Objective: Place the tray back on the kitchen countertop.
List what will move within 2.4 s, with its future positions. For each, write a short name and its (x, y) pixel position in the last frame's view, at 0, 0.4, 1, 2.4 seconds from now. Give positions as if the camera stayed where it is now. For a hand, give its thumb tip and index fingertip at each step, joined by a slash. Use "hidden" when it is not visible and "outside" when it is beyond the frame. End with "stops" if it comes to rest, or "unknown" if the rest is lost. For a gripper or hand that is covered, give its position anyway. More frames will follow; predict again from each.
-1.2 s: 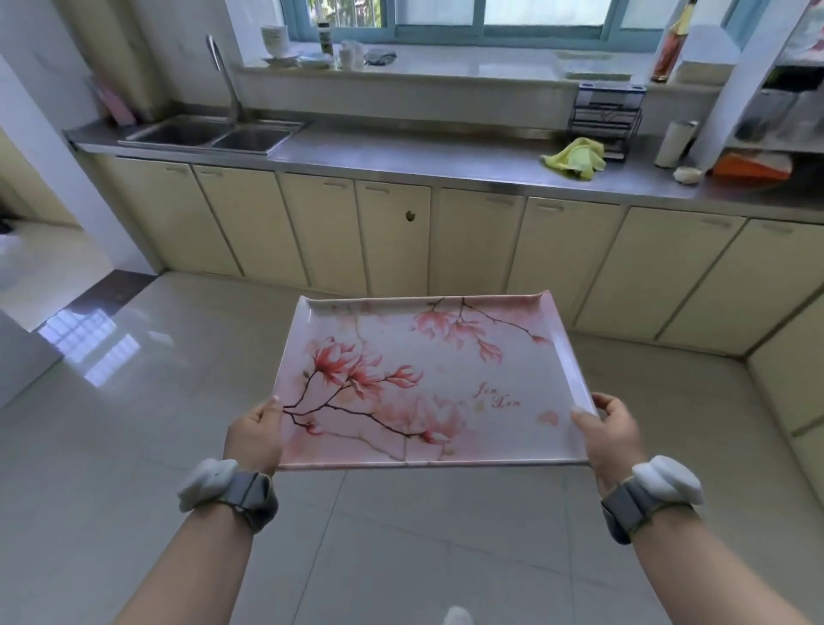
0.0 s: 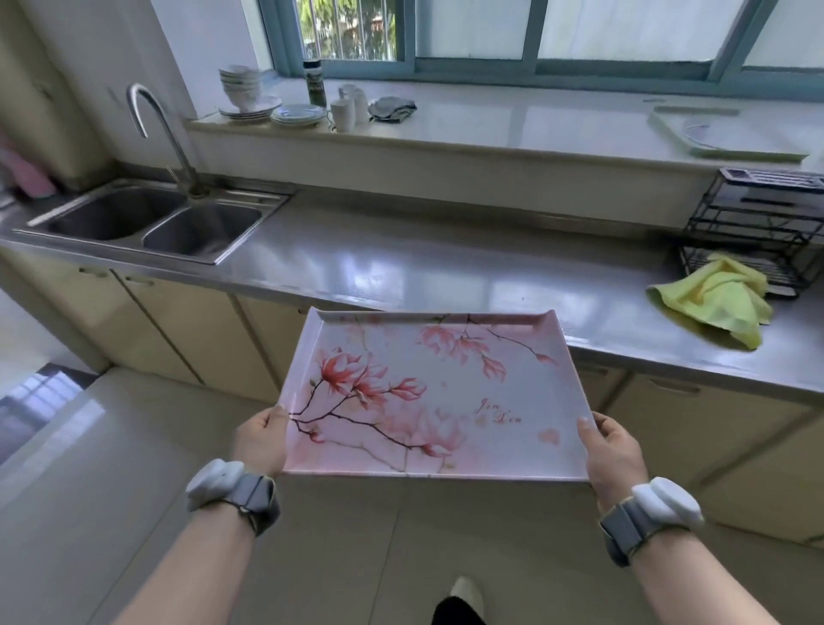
pink floral rectangular tray: (435, 394) (424, 299) (376, 244) (341, 225)
left hand: (281, 401)/(286, 421) (309, 311)/(312, 319) (288, 245)/(293, 248) (320, 253)/(314, 253)
right hand: (578, 415)/(572, 412) (531, 304)/(527, 309) (450, 256)/(450, 259) (396, 247)/(400, 245)

